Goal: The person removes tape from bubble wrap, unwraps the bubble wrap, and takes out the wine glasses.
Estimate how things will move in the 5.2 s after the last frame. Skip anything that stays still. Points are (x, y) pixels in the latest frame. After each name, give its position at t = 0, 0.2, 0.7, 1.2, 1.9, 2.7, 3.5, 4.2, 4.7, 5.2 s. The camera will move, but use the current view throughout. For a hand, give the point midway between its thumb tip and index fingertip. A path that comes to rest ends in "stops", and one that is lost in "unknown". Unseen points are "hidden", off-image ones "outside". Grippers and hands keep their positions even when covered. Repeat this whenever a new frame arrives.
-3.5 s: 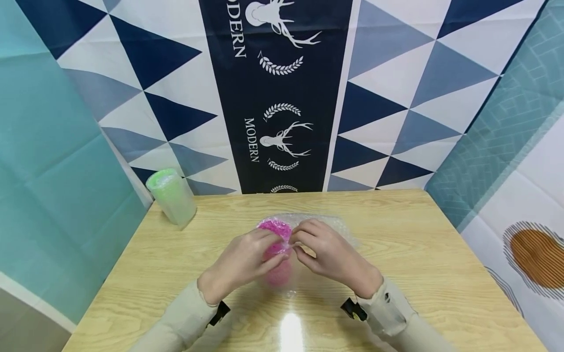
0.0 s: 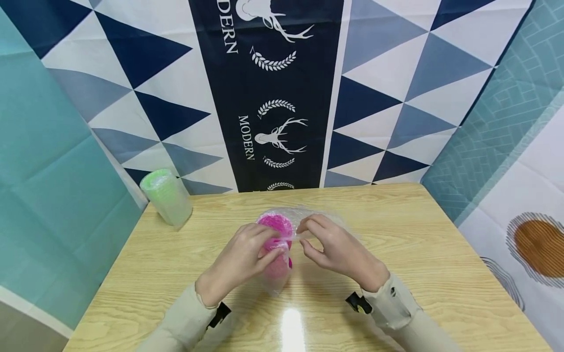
right hand: (308, 238) (303, 238) (297, 244) (297, 244) (310, 237) (316, 229) (303, 240) (306, 238) (314, 227) (325, 224)

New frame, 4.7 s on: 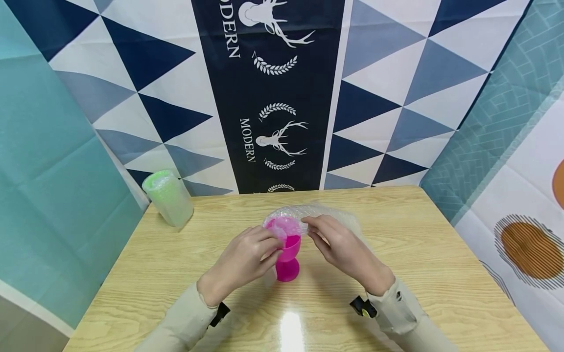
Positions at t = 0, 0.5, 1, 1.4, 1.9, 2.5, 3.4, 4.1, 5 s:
clear bubble wrap sheet: (301, 220) (300, 220) (297, 218) (295, 218) (292, 221) (286, 219) (284, 220) (287, 215) (288, 212)
left hand: (291, 250) (283, 250) (283, 250) (282, 247) (272, 236) (255, 233) (267, 235) (270, 235) (255, 223)
right hand: (315, 229) (325, 225) (317, 220) (316, 221) (325, 222) (331, 218) (332, 218) stops

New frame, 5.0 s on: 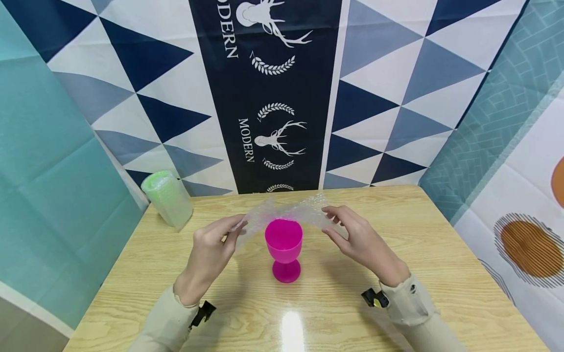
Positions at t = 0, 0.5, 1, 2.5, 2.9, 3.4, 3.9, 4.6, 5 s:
clear bubble wrap sheet: (286, 211) (284, 209) (286, 211) (318, 205) (328, 203) (338, 206) (351, 211) (350, 236) (350, 237)
left hand: (253, 222) (238, 217) (232, 215) (253, 221) (255, 225) (264, 231) (267, 233) (267, 235) (274, 243)
right hand: (333, 221) (349, 231) (366, 226) (409, 210) (419, 207) (426, 213) (434, 222) (426, 252) (404, 242)

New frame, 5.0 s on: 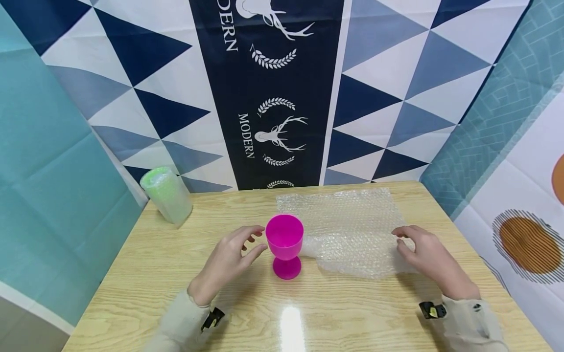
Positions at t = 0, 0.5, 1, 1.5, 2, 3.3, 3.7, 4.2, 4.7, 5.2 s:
pink plastic wine glass: (285, 246) (285, 246) (285, 246) (286, 245) (286, 246) (293, 249) (295, 250) (281, 253) (265, 249) (262, 241)
left hand: (275, 240) (279, 244) (285, 250) (286, 249) (289, 251) (305, 260) (308, 263) (295, 265) (281, 261) (276, 252)
right hand: (405, 238) (372, 244) (370, 248) stops

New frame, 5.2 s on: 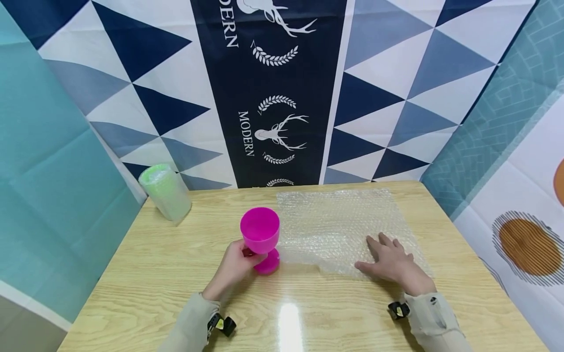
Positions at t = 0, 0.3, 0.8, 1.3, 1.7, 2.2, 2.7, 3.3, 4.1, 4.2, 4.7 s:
pink plastic wine glass: (261, 240) (261, 234) (263, 235) (262, 232) (257, 230) (251, 226) (248, 223) (242, 220) (238, 215) stops
left hand: (274, 250) (276, 246) (276, 247) (273, 244) (270, 242) (266, 238) (262, 235) (258, 231) (253, 225) stops

